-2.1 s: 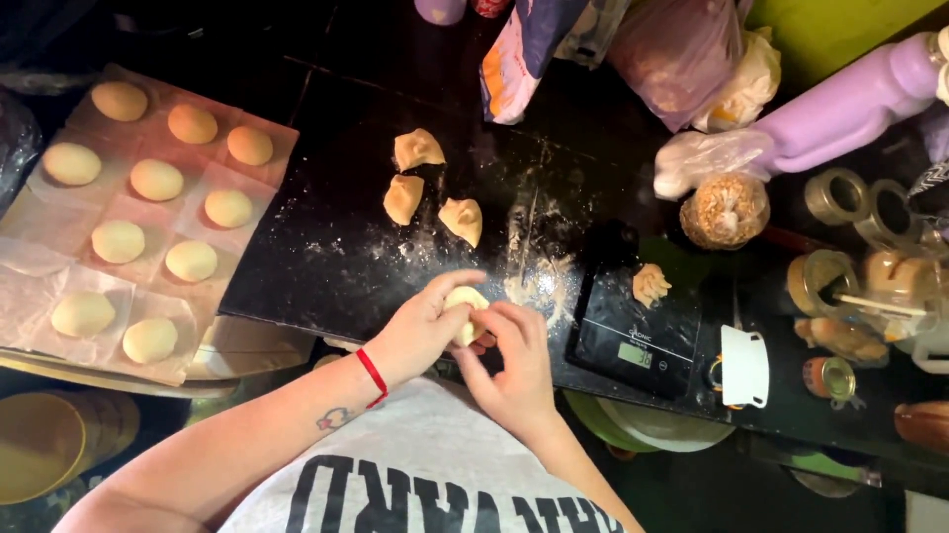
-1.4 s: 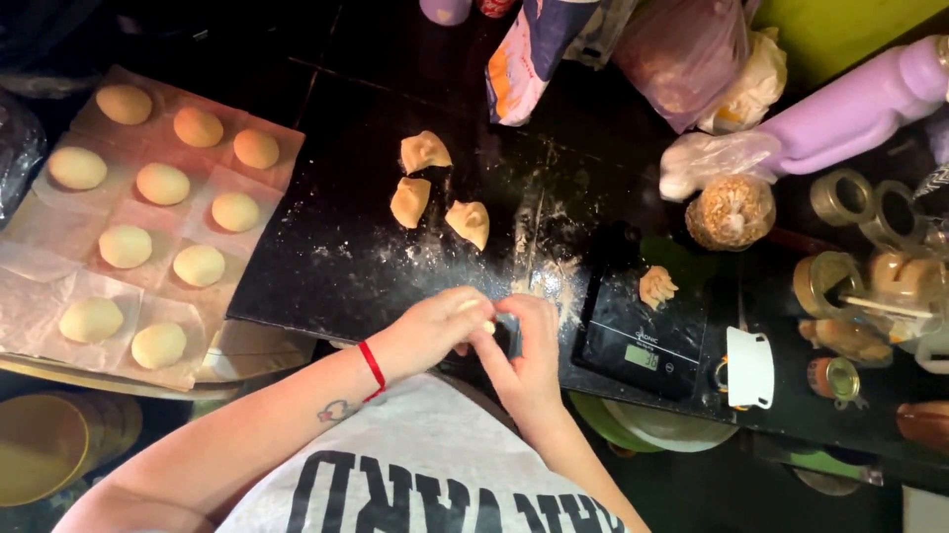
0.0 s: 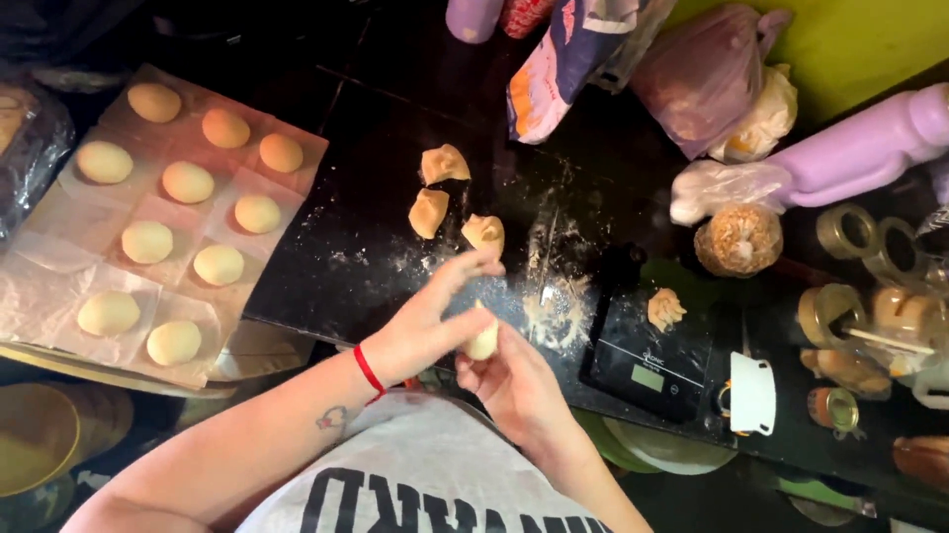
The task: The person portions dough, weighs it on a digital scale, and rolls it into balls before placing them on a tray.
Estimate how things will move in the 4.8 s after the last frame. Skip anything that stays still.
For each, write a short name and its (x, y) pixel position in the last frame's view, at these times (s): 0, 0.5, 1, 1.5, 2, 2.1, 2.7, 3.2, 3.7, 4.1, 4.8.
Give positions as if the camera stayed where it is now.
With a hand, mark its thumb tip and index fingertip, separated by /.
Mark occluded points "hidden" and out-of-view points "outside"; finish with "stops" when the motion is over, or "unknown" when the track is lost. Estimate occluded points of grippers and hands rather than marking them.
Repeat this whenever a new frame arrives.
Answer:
dough ball: (480, 336) (507, 328) (493, 319) (480, 311) (466, 303) (441, 299) hidden hidden hidden hidden (446, 325)
left hand: (487, 310)/(496, 250) (431, 328)/(440, 269) (399, 280)/(382, 227) (384, 272)/(367, 225) (381, 270)/(364, 225) (382, 270)/(363, 222) (377, 268)/(361, 223) (379, 267)/(361, 222) (379, 268)/(367, 228) (382, 270)/(373, 235) (428, 308)/(445, 287)
right hand: (500, 325)/(468, 327) (506, 349)/(524, 312) (458, 279)/(472, 243) (435, 261)/(448, 219) (491, 323)/(497, 292) (438, 321)/(447, 286) (391, 306)/(386, 265) (385, 308)/(379, 266) (380, 314)/(375, 281) (386, 350)/(379, 318) (513, 321)/(518, 292)

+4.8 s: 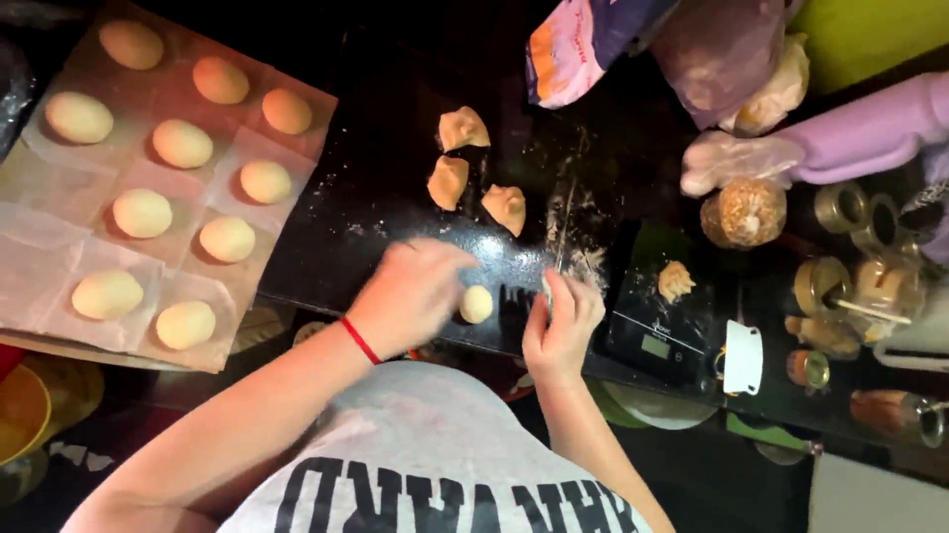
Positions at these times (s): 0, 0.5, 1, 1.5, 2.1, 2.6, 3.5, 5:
dough ball: (476, 303) (471, 305) hidden hidden hidden (48, 195) stops
dough ball: (504, 207) (504, 207) (504, 207) (504, 207) (504, 207) (502, 201) (509, 285) (532, 289)
left hand: (456, 286)/(475, 265) (463, 316)/(480, 295) (196, 276)/(229, 248) (51, 207)/(57, 178) (83, 197)/(96, 179) (199, 254)/(201, 217) (505, 281)/(498, 259) (532, 289)/(512, 272)
right hand: (539, 298)/(547, 270) (522, 294)/(530, 274) (529, 289)/(534, 277) (535, 291)/(544, 276) (517, 297)/(526, 275) (506, 225)/(508, 204) (526, 310)/(537, 281) (551, 312)/(567, 289)

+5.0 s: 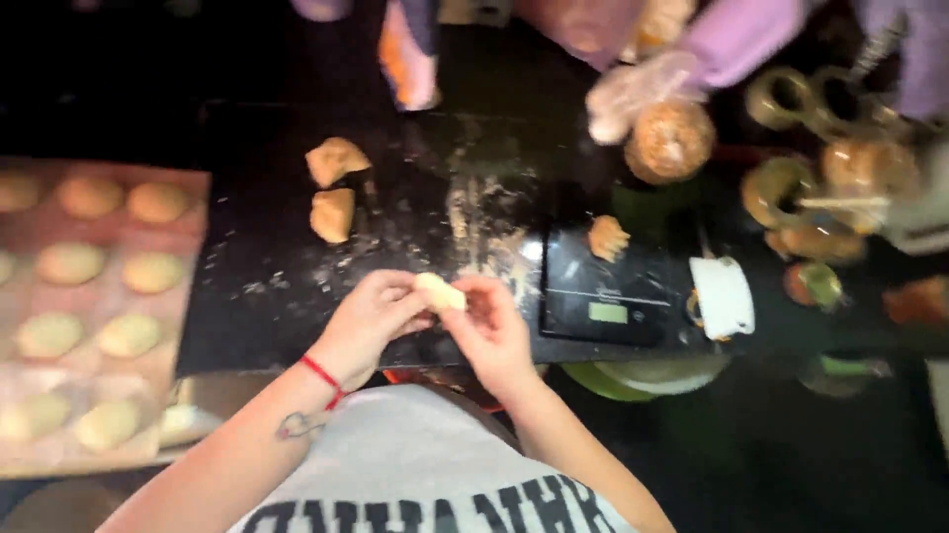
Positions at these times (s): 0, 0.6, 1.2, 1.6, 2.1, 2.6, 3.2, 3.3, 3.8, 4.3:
dough ball: (439, 292) (433, 309) (446, 302) (430, 314) (428, 329) (418, 331) (416, 321) (415, 322) (378, 349) (437, 260)
left hand: (429, 293)/(418, 280) (423, 283)/(441, 278) (441, 312)/(422, 292) (440, 308)/(448, 293) (435, 304)/(446, 310) (424, 302)/(439, 313) (400, 300)/(421, 311) (388, 301)/(432, 313) (371, 332)/(397, 320) (308, 306)/(273, 250)
right hand: (450, 311)/(462, 283) (432, 324)/(436, 304) (460, 309)/(466, 286) (436, 336)/(462, 307) (431, 348)/(446, 320) (420, 352)/(432, 327) (407, 330)/(388, 290) (407, 329)/(392, 292) (407, 313)/(364, 341) (430, 269)/(425, 245)

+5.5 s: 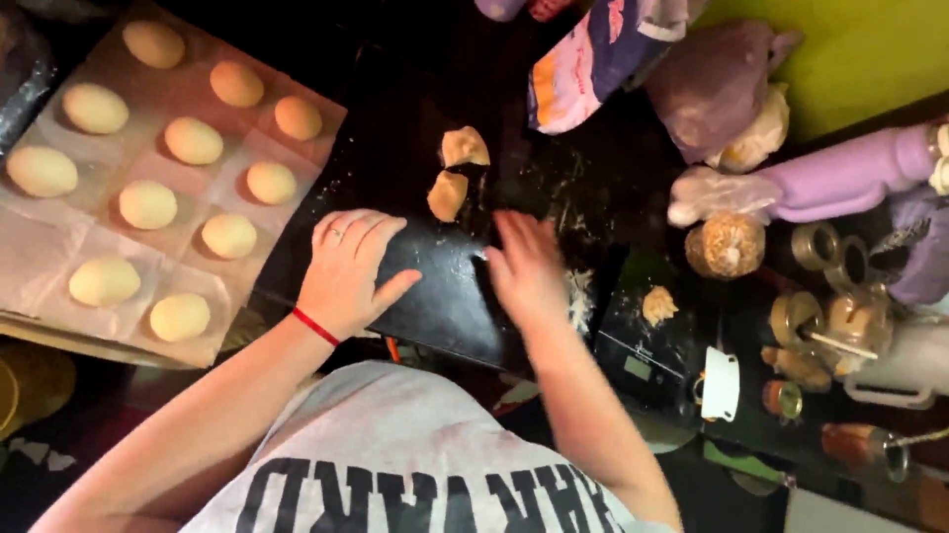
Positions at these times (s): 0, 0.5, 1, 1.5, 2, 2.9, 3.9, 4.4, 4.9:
dough ball: hidden (508, 294) (505, 294) (500, 301) (496, 307) (500, 302) (477, 315) (289, 289) outside
left hand: (418, 273)/(400, 219) (419, 274)/(403, 221) (418, 275)/(402, 220) (418, 270)/(403, 219) (418, 273)/(401, 223) (447, 273)/(442, 237) (473, 332)/(486, 299) (174, 315)/(147, 276) outside
right hand: (485, 250)/(495, 212) (492, 292)/(498, 251) (500, 286)/(509, 249) (498, 303)/(496, 264) (495, 315)/(496, 284) (492, 310)/(502, 271) (540, 328)/(544, 310) (544, 301)/(544, 299) (545, 307)/(549, 292)

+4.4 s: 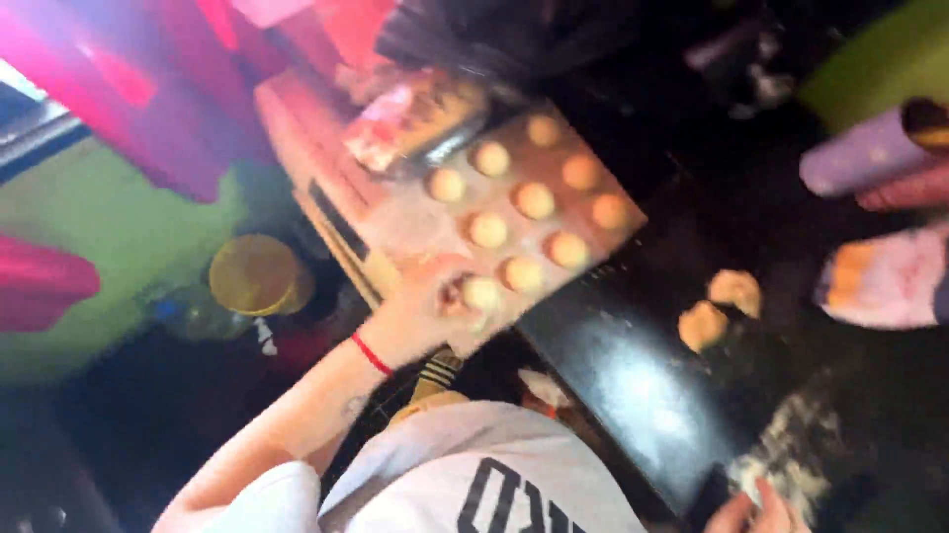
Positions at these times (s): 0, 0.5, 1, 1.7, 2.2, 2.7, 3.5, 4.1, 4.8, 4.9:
dough ball: (446, 185) (446, 185) (446, 185) (446, 185) (446, 185) (446, 185) (446, 185) (446, 185) (429, 362) (405, 396)
dough ball: (544, 335) (406, 219) (406, 213) (406, 213) (406, 213) (406, 213) (406, 213) (406, 213) (404, 437) (382, 481)
paper-lined tray of dough balls: (504, 225) (504, 225) (504, 225) (504, 225) (504, 225) (504, 225) (504, 225) (499, 214) (505, 365) (483, 389)
black plastic bag: (497, 41) (497, 41) (497, 41) outside (136, 236) outside (209, 473) (69, 494) (126, 404) (125, 382)
left hand: (482, 314)/(484, 280) (404, 232)/(410, 206) (428, 172)/(429, 143) outside outside outside (177, 440)/(186, 409) (101, 424)/(144, 422) (51, 282)/(86, 301) (45, 271)/(88, 274)
right hand: (762, 482)/(763, 479) (746, 486)/(760, 474) (748, 489)/(762, 476) (745, 485)/(768, 477) (679, 469)/(699, 454) (356, 426)/(359, 395) (290, 399)/(276, 370) (422, 278)/(432, 268) (465, 502)/(497, 437) outside/(486, 466)

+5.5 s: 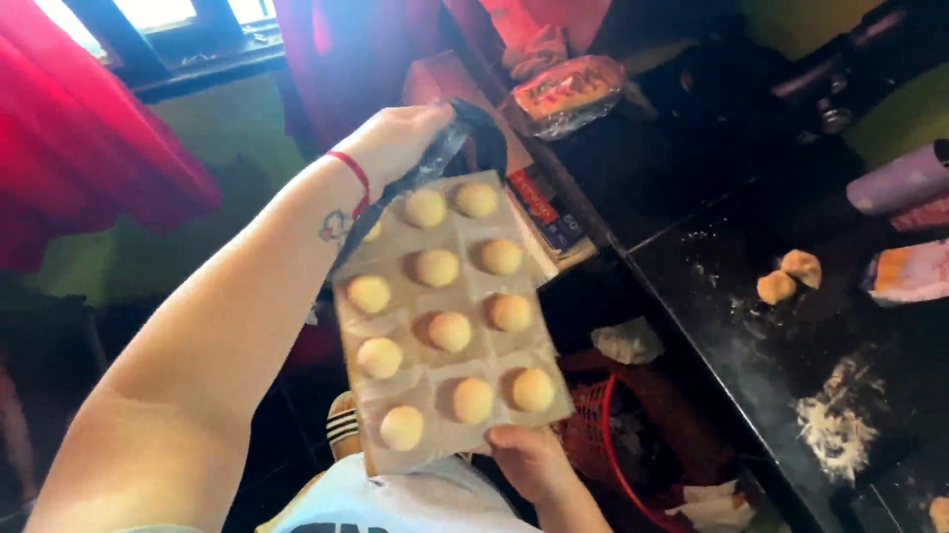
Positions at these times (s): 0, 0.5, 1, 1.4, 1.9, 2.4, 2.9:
dough ball: (402, 428) (374, 406) (392, 379) hidden hidden hidden hidden
paper-lined tray of dough balls: (445, 314) (423, 321) (448, 355) (540, 354) (591, 370) (574, 376) (464, 322)
black plastic bag: (437, 155) (385, 206) (405, 244) (427, 273) (482, 245) (457, 279) (320, 254)
left hand: (454, 103)/(445, 143) (466, 333)/(514, 298) (331, 346)/(344, 334) (391, 457)/(409, 459) (367, 377)/(362, 345) (364, 424)/(393, 358) (265, 418)/(285, 376)
right hand: (489, 434)/(476, 394) (466, 404)/(465, 398) (489, 388)/(486, 386) (477, 380)/(453, 390) (502, 388)/(477, 395) (469, 426)/(445, 428) (410, 417)/(387, 414)

